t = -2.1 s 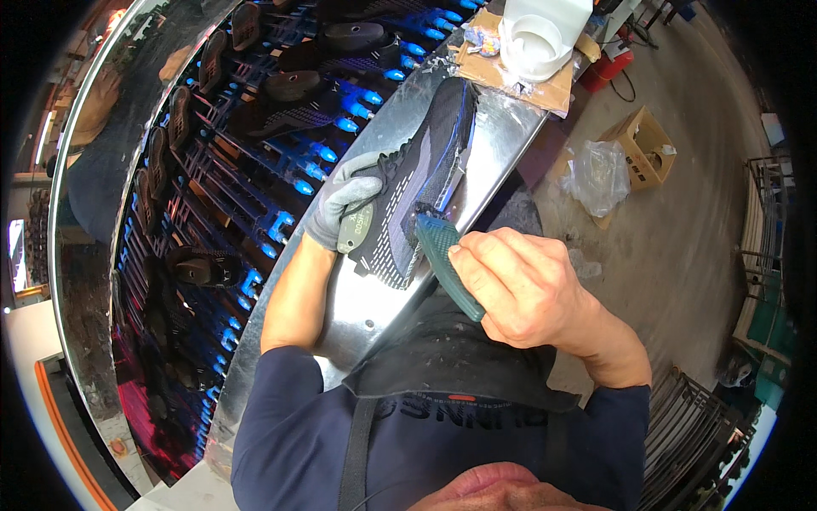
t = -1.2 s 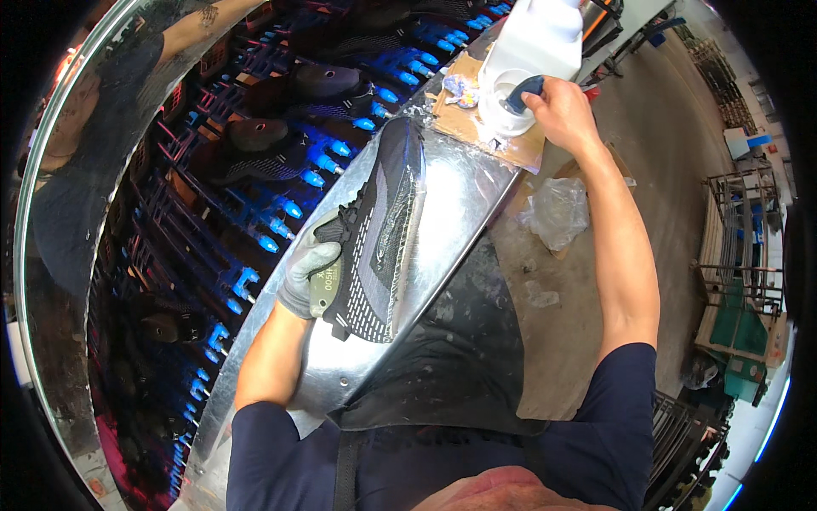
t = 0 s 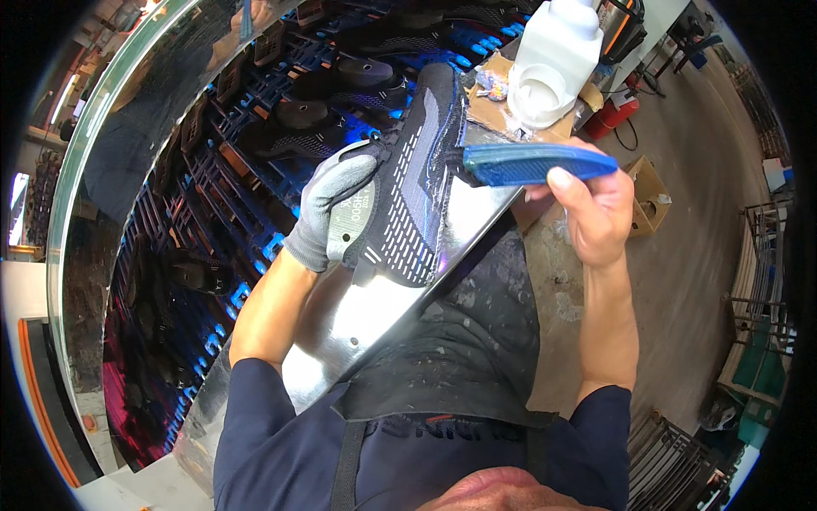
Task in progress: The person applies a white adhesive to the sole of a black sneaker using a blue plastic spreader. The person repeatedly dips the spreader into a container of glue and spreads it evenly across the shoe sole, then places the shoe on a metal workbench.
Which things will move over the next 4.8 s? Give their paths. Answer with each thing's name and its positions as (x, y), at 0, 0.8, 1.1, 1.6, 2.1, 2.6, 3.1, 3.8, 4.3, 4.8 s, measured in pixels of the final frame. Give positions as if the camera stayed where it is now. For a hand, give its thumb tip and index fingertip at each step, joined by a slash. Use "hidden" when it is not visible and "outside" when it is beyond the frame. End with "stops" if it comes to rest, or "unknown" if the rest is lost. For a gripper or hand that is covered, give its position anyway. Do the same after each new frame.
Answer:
blue plastic glue brush: (534, 164) (529, 214) (513, 212) (539, 180) (563, 185) (550, 189) (538, 189) (518, 138) (501, 149) (574, 136)
black knit sneaker: (411, 179) (406, 168) (406, 165) (411, 156) (412, 129) (401, 120) (394, 118) (397, 150) (399, 199) (408, 128)
left hand: (360, 156)/(394, 140) (351, 143)/(386, 133) (363, 143)/(397, 128) (352, 124)/(389, 114) (364, 98)/(397, 83) (406, 141)/(414, 96) (400, 140)/(402, 83) (383, 185)/(376, 143) (364, 189)/(403, 178) (400, 140)/(453, 141)
right hand: (551, 182)/(540, 163) (550, 221)/(536, 191) (531, 226)/(521, 203) (557, 195)/(547, 179) (584, 216)/(568, 171) (577, 223)/(570, 175) (566, 214)/(555, 175) (522, 164)/(523, 141) (513, 158)/(517, 145) (592, 167)/(579, 141)

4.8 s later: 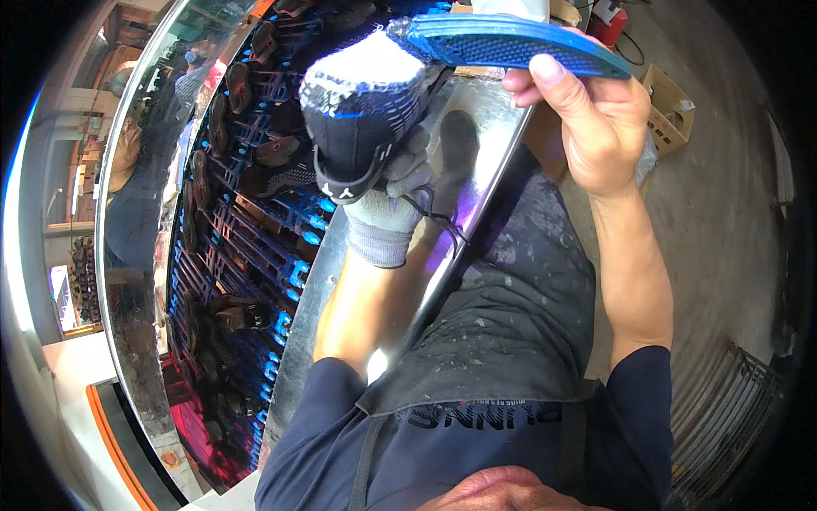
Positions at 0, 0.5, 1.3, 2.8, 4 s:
blue plastic glue brush: (511, 43) (527, 59) (566, 76) (523, 105) (460, 144)
black knit sneaker: (368, 109) (370, 91) (385, 124) (399, 182) hidden
left hand: (362, 122)/(419, 104) (365, 113)/(413, 94) (357, 155)/(382, 128) (344, 193)/(379, 169) (228, 244)/(215, 242)
right hand: (546, 67)/(522, 47) (550, 99)/(541, 43) (596, 91)/(574, 74) (553, 100)/(531, 101) (478, 135)/(469, 138)

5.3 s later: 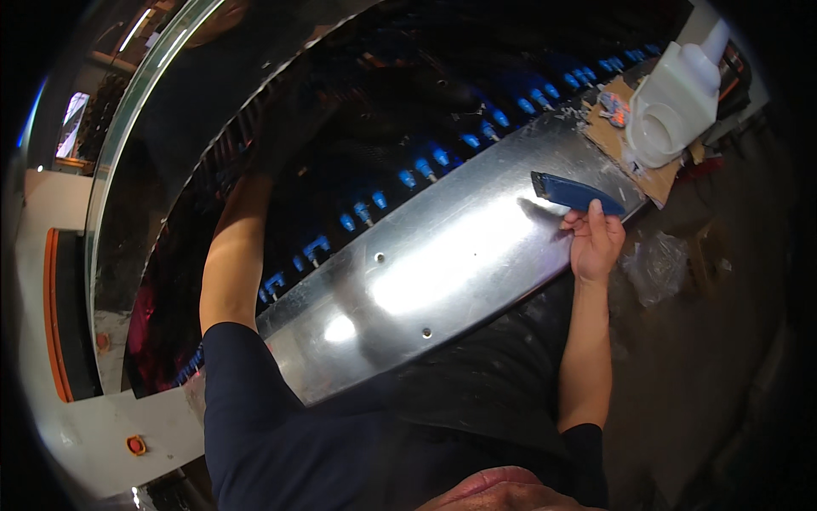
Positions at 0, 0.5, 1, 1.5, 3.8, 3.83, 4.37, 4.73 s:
blue plastic glue brush: (576, 194) (593, 207) (606, 204) (586, 203) (537, 191) (537, 200) (565, 216) (562, 217)
black knit sneaker: hidden (452, 122) (472, 236) (435, 234) (485, 231) (485, 233) (490, 229) (496, 229)
left hand: (325, 106)/(313, 69) (430, 127)/(471, 94) (424, 307)/(461, 293) (465, 231)/(426, 162) (484, 184)/(489, 187) (484, 184)/(489, 188) (485, 184)/(488, 174) (492, 188)/(493, 179)
right hand: (595, 202)/(585, 200) (632, 214)/(619, 206) (604, 226)/(606, 202) (587, 224)/(590, 206) (550, 193)/(553, 206) (549, 207)/(552, 219) (590, 212)/(553, 225) (579, 218)/(544, 218)

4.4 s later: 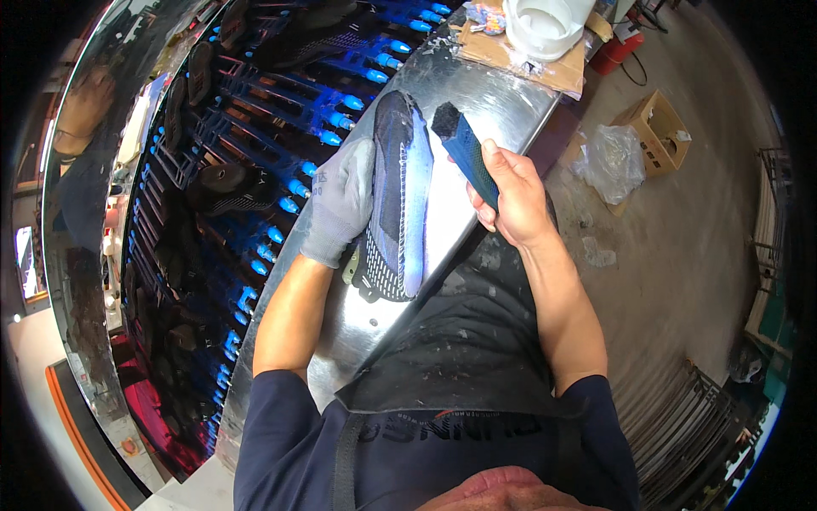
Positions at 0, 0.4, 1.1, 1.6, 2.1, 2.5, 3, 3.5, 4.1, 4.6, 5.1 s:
blue plastic glue brush: (466, 153) (461, 156) (452, 148) (438, 158) (478, 193) (481, 171) (456, 85) (487, 180) (426, 69) (484, 168) (481, 152)
black knit sneaker: (396, 198) (400, 196) (403, 194) (403, 193) (400, 188) (402, 191) (387, 126) (352, 118) (378, 135) (389, 140) (386, 136)
left hand: (370, 156)/(373, 144) (378, 157)/(379, 147) (379, 160)/(381, 137) (378, 141)/(381, 137) (378, 132)/(388, 130) (424, 186)/(412, 144) (388, 158)/(376, 87) (378, 175)/(337, 86) (412, 215)/(365, 112) (414, 222)/(371, 114) (414, 214)/(372, 111)
right hand: (492, 139)/(458, 168) (481, 150)/(443, 165) (471, 151)/(445, 168) (438, 180)/(462, 174) (505, 180)/(464, 205) (502, 155)/(473, 181) (473, 78)/(463, 107) (499, 191)/(493, 194) (432, 83)/(458, 88) (508, 172)/(504, 179) (510, 147)/(478, 173)

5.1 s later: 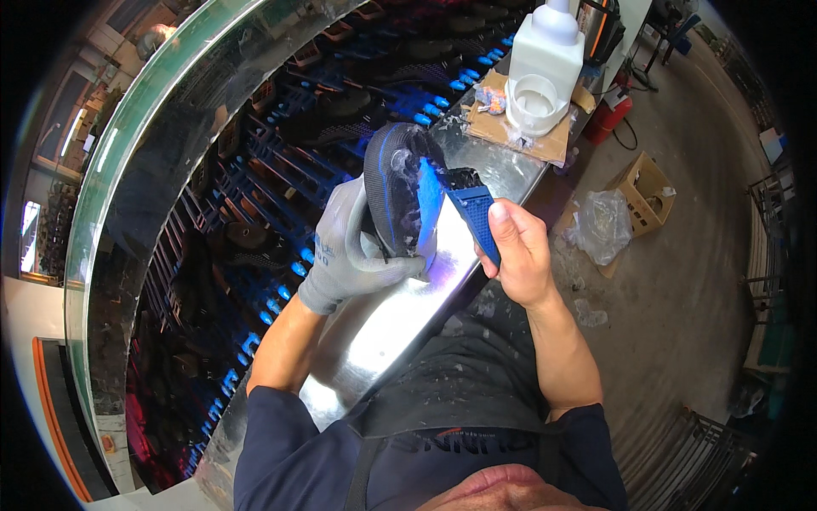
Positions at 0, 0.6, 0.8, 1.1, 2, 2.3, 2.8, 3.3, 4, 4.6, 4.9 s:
blue plastic glue brush: (475, 213) (475, 224) (501, 231) (509, 231) (458, 226) (434, 219) (486, 249) (488, 220) (485, 224) (470, 282) (454, 153)
black knit sneaker: (403, 198) (411, 198) (416, 193) (394, 205) (394, 209) (396, 206) (394, 213) (417, 231) stops
left hand: (421, 263)/(395, 177) (423, 262)/(403, 179) (422, 262)/(400, 174) (410, 275)/(387, 176) (393, 218)/(387, 168) (389, 214)/(384, 168) (386, 218)/(393, 175) (374, 202)/(427, 187) (374, 200)/(424, 185) (368, 204)/(425, 184) (367, 199)/(422, 179)
right hand: (496, 208)/(472, 230) (489, 241)/(509, 224) (513, 239)/(520, 224) (528, 219)/(500, 223) (477, 221)/(464, 232) (453, 221)/(451, 235) (496, 255)/(487, 256) (494, 257)/(492, 210) (486, 230)/(485, 218) (470, 289)/(471, 277) (449, 168)/(453, 160)

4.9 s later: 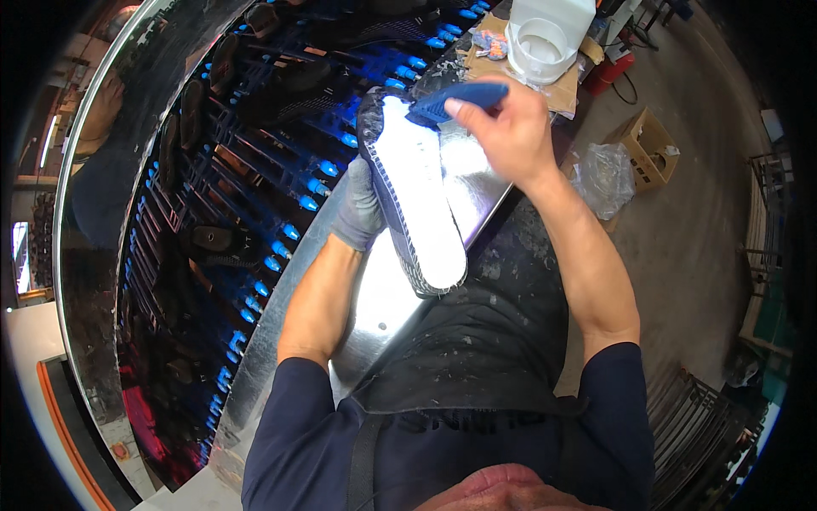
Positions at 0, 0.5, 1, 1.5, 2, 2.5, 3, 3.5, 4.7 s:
blue plastic glue brush: (456, 102) (455, 116) (490, 130) (459, 122) (460, 139) (495, 121) (473, 162) (495, 135) (508, 183)
black knit sneaker: (410, 192) (410, 195) (421, 192) (422, 187) (423, 186) (431, 183) (428, 180) (430, 177) (419, 156)
left hand: (351, 162)/(414, 134) (359, 163)/(417, 132) (368, 158)/(425, 135) (374, 149)/(437, 139) (373, 145)/(431, 135) (384, 149)/(438, 134) (379, 145)/(438, 131) (383, 145)/(434, 137) (414, 167)/(416, 114)
right hand: (450, 120)/(454, 110) (452, 125)/(455, 122) (509, 123)/(498, 121) (452, 135)/(458, 127) (457, 153)/(461, 143) (519, 110)/(505, 113) (477, 176)/(475, 155) (520, 127)/(507, 131) (513, 193)/(512, 172)

